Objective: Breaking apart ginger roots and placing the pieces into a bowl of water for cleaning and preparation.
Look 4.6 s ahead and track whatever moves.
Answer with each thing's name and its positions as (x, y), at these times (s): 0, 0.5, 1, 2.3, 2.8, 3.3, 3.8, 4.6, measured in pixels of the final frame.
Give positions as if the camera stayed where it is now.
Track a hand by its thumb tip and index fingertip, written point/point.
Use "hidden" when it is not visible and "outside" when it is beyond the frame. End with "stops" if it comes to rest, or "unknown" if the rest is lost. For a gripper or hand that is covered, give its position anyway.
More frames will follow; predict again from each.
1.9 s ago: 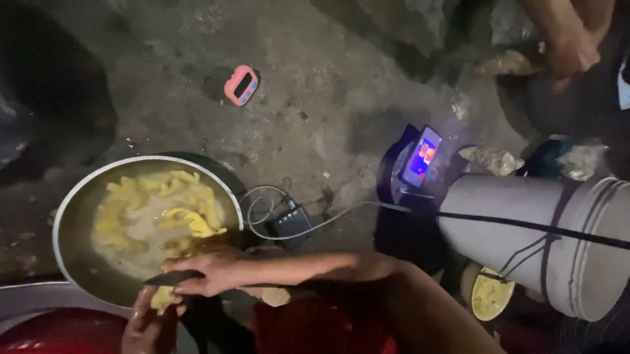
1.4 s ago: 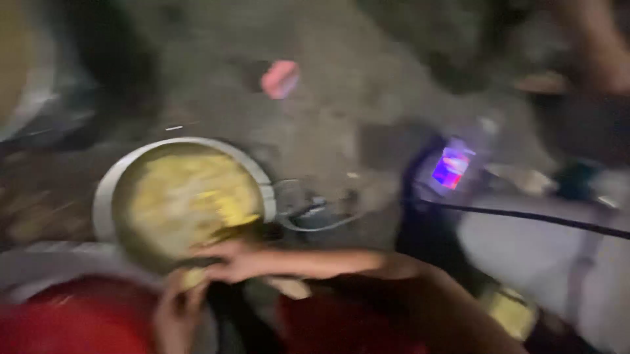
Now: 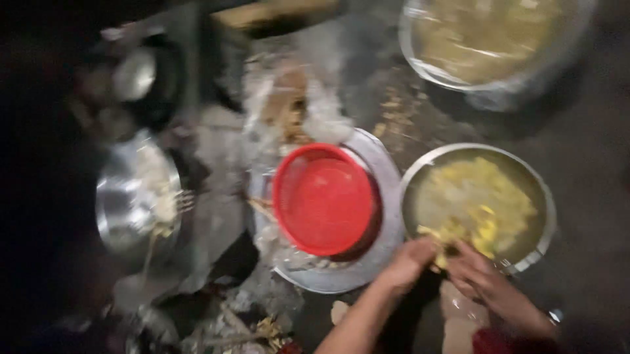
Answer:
kitchen knife with dark handle: (445, 227) (475, 215) (481, 214) (427, 233) (478, 237) (422, 228) (436, 235) (434, 232)
branched ginger root piece: (438, 251) (456, 218) (432, 217) (414, 216) (412, 216) (409, 212) (410, 212) (417, 211)
left hand: (437, 246)/(440, 254) (454, 213)/(460, 198) (432, 223)/(441, 212) (420, 230)/(414, 205) (417, 226)/(419, 212) (412, 225)/(411, 212) (413, 223)/(413, 210) (407, 218)/(409, 214)
right hand: (449, 262)/(440, 254) (474, 229)/(468, 200) (488, 222)/(471, 195) (424, 244)/(433, 206) (460, 222)/(456, 192) (420, 237)/(421, 205) (444, 231)/(441, 194) (444, 237)/(434, 202)

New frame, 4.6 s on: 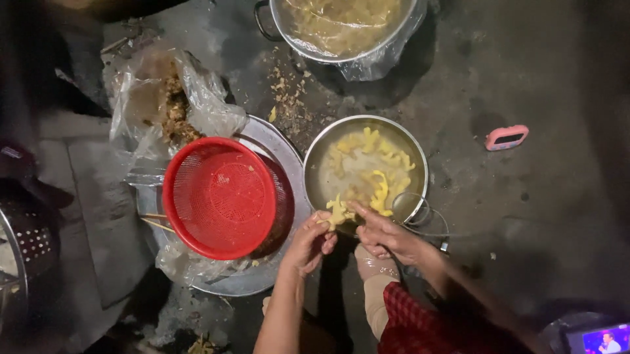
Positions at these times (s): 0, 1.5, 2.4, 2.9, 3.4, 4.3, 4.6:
kitchen knife with dark handle: (352, 231) (365, 182) (357, 217) (350, 227) (348, 226) (345, 224) (389, 218)
branched ginger root piece: (337, 213) (330, 182) (330, 201) (337, 208) (325, 212) (329, 222) (325, 220)
left hand: (328, 222)/(330, 217) (337, 185)/(330, 190) (338, 203)/(334, 192) (339, 215)/(336, 210) (327, 223)/(322, 213) (327, 226)/(332, 216) (324, 230)/(326, 220)
right hand: (361, 234)/(349, 203) (356, 187)/(359, 170) (361, 220)/(352, 194) (355, 225)/(356, 193) (370, 214)/(367, 181) (353, 229)/(340, 203) (379, 202)/(365, 185)

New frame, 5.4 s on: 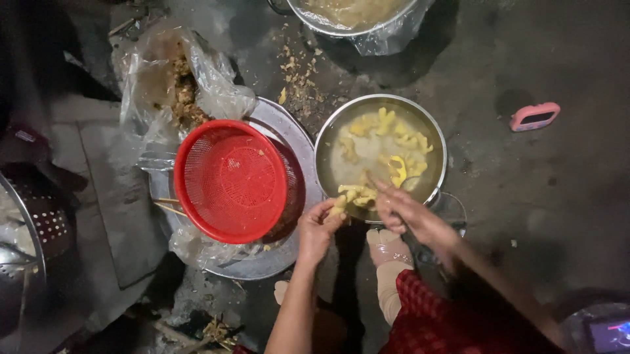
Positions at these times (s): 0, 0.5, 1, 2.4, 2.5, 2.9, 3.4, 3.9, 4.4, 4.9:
kitchen knife with dark handle: (396, 213) (376, 214) (358, 214) (396, 234) (397, 233) (382, 237) (367, 213) (424, 207) (424, 216) (362, 208)
branched ginger root piece: (342, 204) (347, 199) (343, 203) (350, 203) (352, 204) (351, 203) (349, 209) (352, 170) (349, 172) (355, 188)
left hand: (346, 215)/(338, 200) (348, 211)/(342, 200) (349, 214)/(340, 198) (359, 224)/(343, 191) (365, 230)/(352, 196) (360, 221)/(351, 198) (351, 224)/(347, 207) (353, 175)/(347, 166) (353, 180)/(347, 165) (351, 196)/(344, 168)
right hand: (379, 192)/(370, 177) (366, 208)/(360, 186) (360, 217)/(352, 191) (376, 216)/(362, 188) (378, 216)/(361, 189) (362, 225)/(358, 185) (371, 218)/(360, 185) (379, 161)/(384, 144) (382, 176)/(382, 157) (361, 215)/(354, 188)

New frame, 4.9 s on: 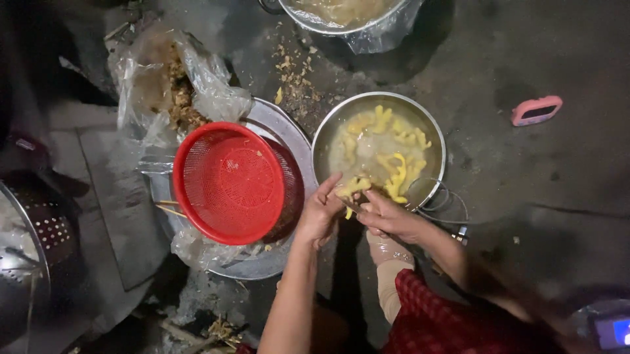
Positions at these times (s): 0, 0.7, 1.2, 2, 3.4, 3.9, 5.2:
kitchen knife with dark handle: (359, 209) (357, 215) (356, 218) (381, 224) (352, 221) (403, 226) (388, 242)
branched ginger root piece: (351, 190) (336, 202) (345, 203) (347, 204) (340, 205) (344, 204) (349, 203)
left hand: (347, 198)/(340, 169) (332, 207)/(334, 193) (348, 220)/(346, 197) (346, 225)/(344, 204) (339, 213)/(339, 211) (334, 213)/(339, 210) (348, 219)/(349, 208)
right hand: (357, 216)/(351, 189) (373, 208)/(364, 173) (360, 221)/(351, 200) (366, 212)/(354, 188) (356, 231)/(352, 190) (381, 209)/(370, 180) (365, 222)/(356, 193)

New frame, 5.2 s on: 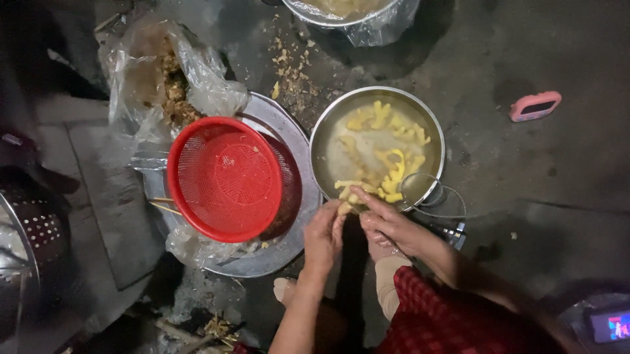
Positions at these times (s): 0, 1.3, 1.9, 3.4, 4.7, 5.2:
kitchen knife with dark handle: (386, 238) (368, 207) (357, 215) (356, 215) hidden (355, 211)
branched ginger root piece: (346, 199) (347, 207) (343, 208) (332, 206) stops
left hand: (346, 215)/(346, 203) (345, 203)/(349, 201) (336, 204)/(351, 200) (329, 212)/(330, 205) (333, 212)/(336, 208) (335, 209)/(335, 208)

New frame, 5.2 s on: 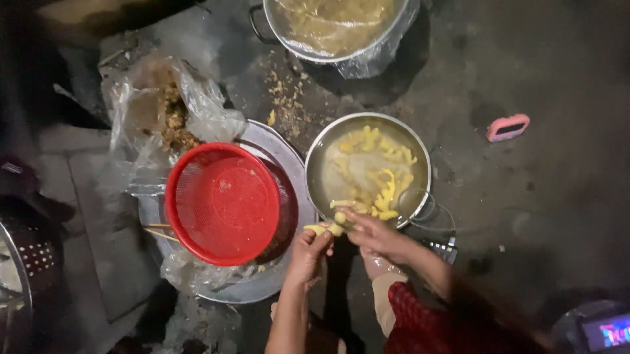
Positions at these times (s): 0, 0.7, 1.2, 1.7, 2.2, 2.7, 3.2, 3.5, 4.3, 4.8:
kitchen knife with dark handle: (350, 231) (405, 243) (411, 235) (384, 196) (379, 194) (401, 224) (379, 232) (386, 229) (387, 241) (397, 220)
branched ginger root piece: (328, 227) (318, 222) (244, 210) (226, 218) stops
small knobby ginger piece: hidden hidden hidden hidden hidden (345, 193) (356, 199) (364, 193) (353, 201) (334, 214)
left hand: (331, 231)/(330, 230) (324, 232)/(315, 223) (234, 215)/(197, 215) (352, 174)/(355, 168) (339, 190)/(339, 189) (341, 199)/(339, 192) (356, 213)/(361, 201) outside (350, 212)/(349, 193) (335, 226)/(330, 210)
right hand: (349, 234)/(340, 202) (368, 201)/(363, 184) (363, 192)/(368, 170) (378, 200)/(376, 183) (375, 199)/(368, 181) (359, 186)/(364, 163) (357, 211)/(364, 216) (366, 207)/(372, 213) (359, 216)/(369, 223) (379, 193)/(370, 174)

